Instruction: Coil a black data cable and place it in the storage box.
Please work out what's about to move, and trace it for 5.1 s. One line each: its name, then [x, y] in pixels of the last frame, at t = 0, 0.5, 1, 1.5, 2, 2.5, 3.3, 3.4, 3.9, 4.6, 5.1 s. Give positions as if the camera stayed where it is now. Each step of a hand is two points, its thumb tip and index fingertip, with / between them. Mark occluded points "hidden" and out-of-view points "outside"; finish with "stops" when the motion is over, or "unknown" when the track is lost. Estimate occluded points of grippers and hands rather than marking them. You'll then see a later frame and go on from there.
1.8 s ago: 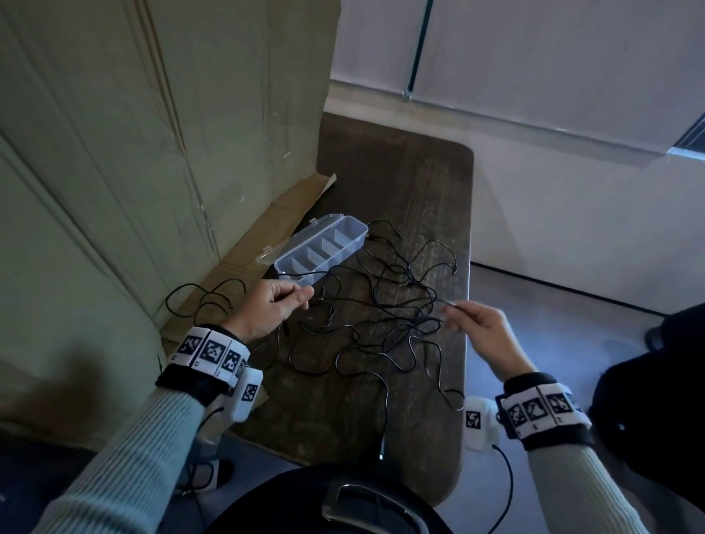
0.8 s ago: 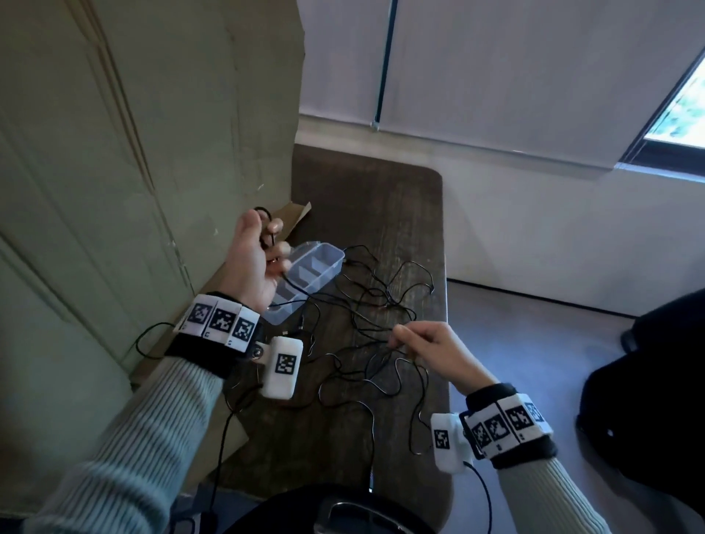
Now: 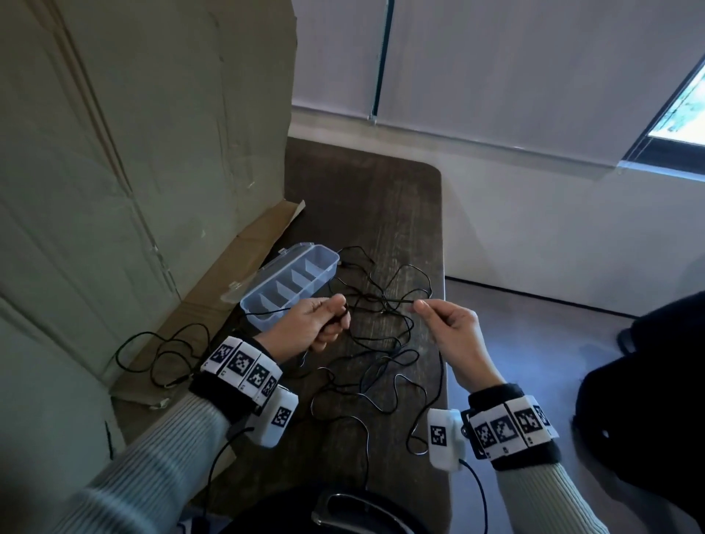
black data cable: [380, 302] [336, 310] [340, 357] [374, 342] [331, 310] [338, 337] [299, 290] [292, 282] [326, 353] [332, 308] [320, 295]
left hand: [344, 295]/[345, 326] [296, 263]/[325, 269] [324, 273]/[343, 290] [362, 320]/[368, 340] [297, 268]/[325, 272] [329, 286]/[355, 320] [277, 259]/[316, 258] [264, 254]/[291, 246] [311, 270]/[337, 295] [331, 283]/[355, 287] [315, 259]/[333, 274]
right hand: [419, 303]/[411, 305] [365, 353]/[352, 354] [353, 369]/[347, 381] [387, 319]/[382, 324] [363, 361]/[349, 351] [349, 345]/[338, 354] [389, 334]/[378, 332] [381, 346]/[373, 340] [353, 362]/[337, 360] [397, 323]/[390, 317] [353, 370]/[344, 377]

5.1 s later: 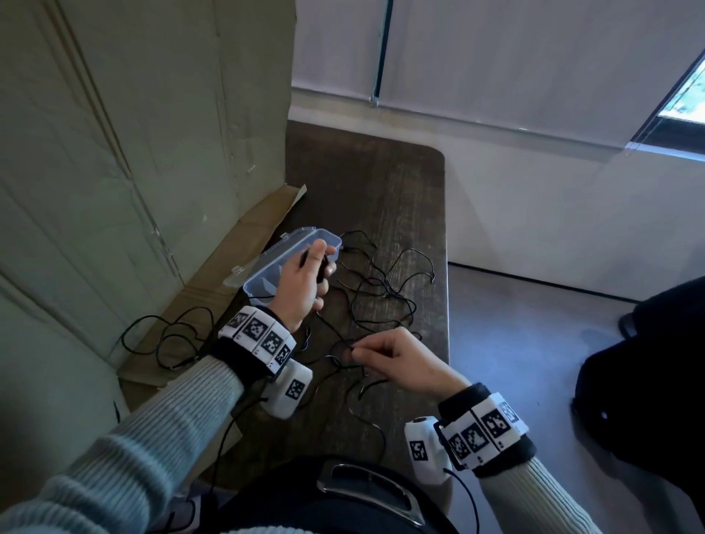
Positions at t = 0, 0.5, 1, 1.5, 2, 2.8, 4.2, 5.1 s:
black data cable: [323, 275] [357, 328] [342, 288] [327, 275] [372, 330] [342, 281] [375, 340] [368, 293]
left hand: [318, 239]/[336, 254] [374, 297]/[375, 339] [337, 262]/[360, 273] [335, 244]/[342, 258] [390, 307]/[382, 336] [337, 247]/[354, 252] [391, 311]/[393, 316] [353, 290]/[358, 306]
right hand: [357, 349]/[348, 356] [374, 302]/[370, 303] [388, 302]/[387, 309] [350, 345]/[336, 345] [372, 306]/[386, 308] [363, 345]/[348, 346] [381, 315]/[371, 312] [375, 334]/[364, 338]

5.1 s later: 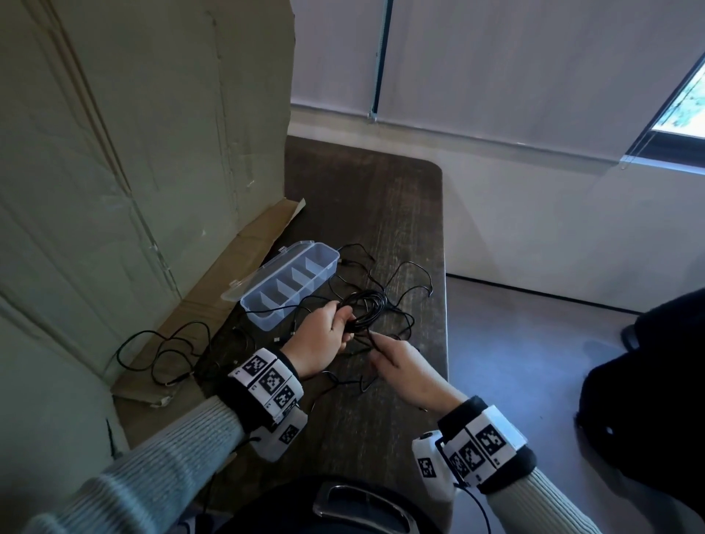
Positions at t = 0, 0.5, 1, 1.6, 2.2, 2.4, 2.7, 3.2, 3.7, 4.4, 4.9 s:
black data cable: [363, 308] [365, 319] [387, 364] [370, 308] [356, 288] [350, 278] [347, 279] [350, 264] [362, 284] [367, 312] [367, 323]
left hand: [349, 305]/[353, 321] [349, 314]/[340, 323] [370, 354]/[375, 355] [352, 306]/[359, 323] [345, 287]/[346, 303] [338, 282]/[343, 299] [335, 283]/[353, 296] [333, 266]/[337, 280] [347, 279]/[356, 298] [357, 305]/[351, 318] [358, 320]/[356, 330]
right hand: [371, 350]/[360, 353] [362, 367]/[364, 377] [394, 331]/[389, 323] [370, 334]/[360, 328] [357, 325]/[349, 313] [353, 322]/[349, 307] [346, 322]/[348, 291] [361, 290]/[352, 298] [370, 297]/[359, 307] [389, 303]/[373, 307] [379, 325]/[380, 314]

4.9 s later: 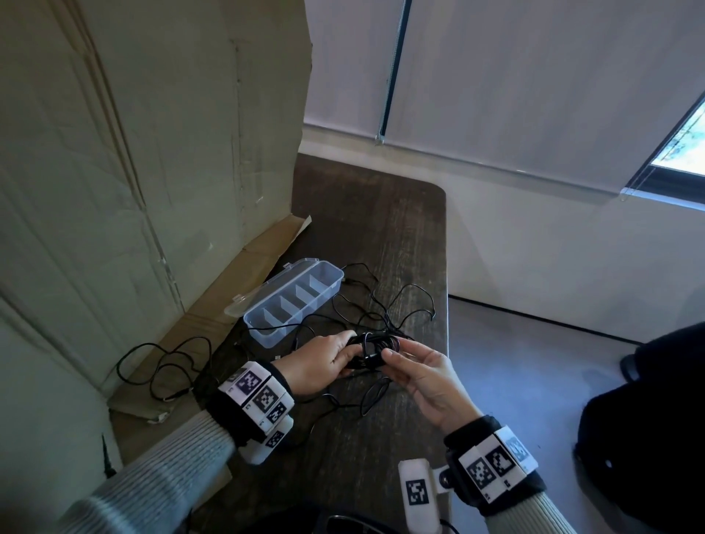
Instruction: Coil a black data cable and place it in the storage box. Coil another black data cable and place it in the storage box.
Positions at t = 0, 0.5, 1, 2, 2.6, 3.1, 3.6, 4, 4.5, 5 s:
black data cable: [372, 348] [372, 362] [309, 309] [284, 320] [281, 323] [281, 315] stops
black data cable: [336, 406] [336, 406] [336, 406] [336, 406] [336, 406] [336, 406] [340, 401] [364, 350] [399, 342] [385, 378]
left hand: [365, 346]/[362, 355] [372, 367]/[374, 354] [307, 312]/[307, 304] [283, 319]/[287, 310] [277, 313]/[283, 314] [259, 365]/[262, 354] [327, 394]/[328, 391] [316, 365]/[307, 374] [312, 358]/[313, 358] [322, 348]/[322, 373]
right hand: [386, 352]/[386, 339] [383, 366]/[388, 352] [404, 404]/[409, 403] [409, 442]/[410, 445] [409, 442]/[411, 444] [398, 446]/[403, 447] [354, 382]/[342, 383] [413, 334]/[411, 347] [483, 327]/[475, 337] [435, 377]/[436, 383]

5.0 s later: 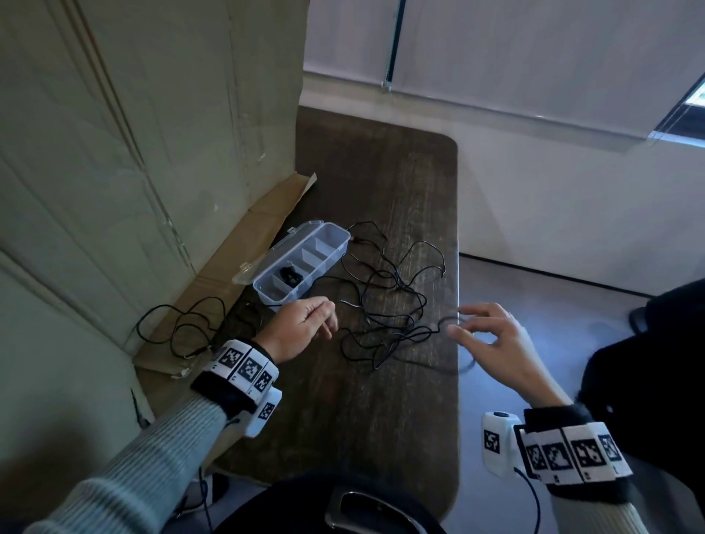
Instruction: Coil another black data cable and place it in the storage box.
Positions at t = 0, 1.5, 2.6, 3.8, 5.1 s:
black data cable: [397, 331] [356, 314] [346, 310] [358, 304] [358, 293]
left hand: [333, 304]/[335, 328] [339, 271]/[364, 293] [341, 258]/[370, 275] [364, 257]/[374, 317] [364, 249]/[371, 306]
right hand: [447, 329]/[448, 335] [353, 326]/[363, 343] [399, 302]/[387, 304] [367, 292]/[361, 291] [370, 284]/[362, 288]

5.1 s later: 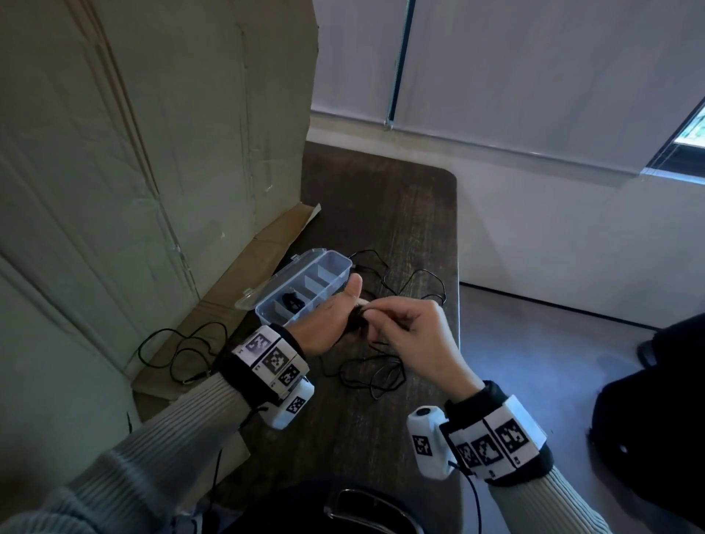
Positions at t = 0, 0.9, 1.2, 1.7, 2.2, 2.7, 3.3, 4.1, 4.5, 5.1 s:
black data cable: [357, 319] [330, 288] [332, 296] [358, 310] [371, 324] [356, 297] [369, 319] [360, 294] [343, 316] [370, 339]
left hand: [363, 276]/[370, 332] [311, 250]/[340, 273] [316, 249]/[334, 257] [362, 272]/[372, 300] [396, 328]/[388, 354] [348, 263]/[376, 276] [375, 283]/[384, 330] [353, 267]/[381, 271] [349, 264]/[360, 276] [397, 352]/[388, 360]
right hand: [369, 310]/[361, 314] [381, 328]/[369, 312] [356, 348]/[338, 327] [366, 322]/[357, 330] [375, 305]/[394, 302] [384, 321]/[382, 323] [373, 330]/[370, 341] [385, 324]/[375, 322] [357, 363]/[358, 388] [371, 322]/[393, 325]

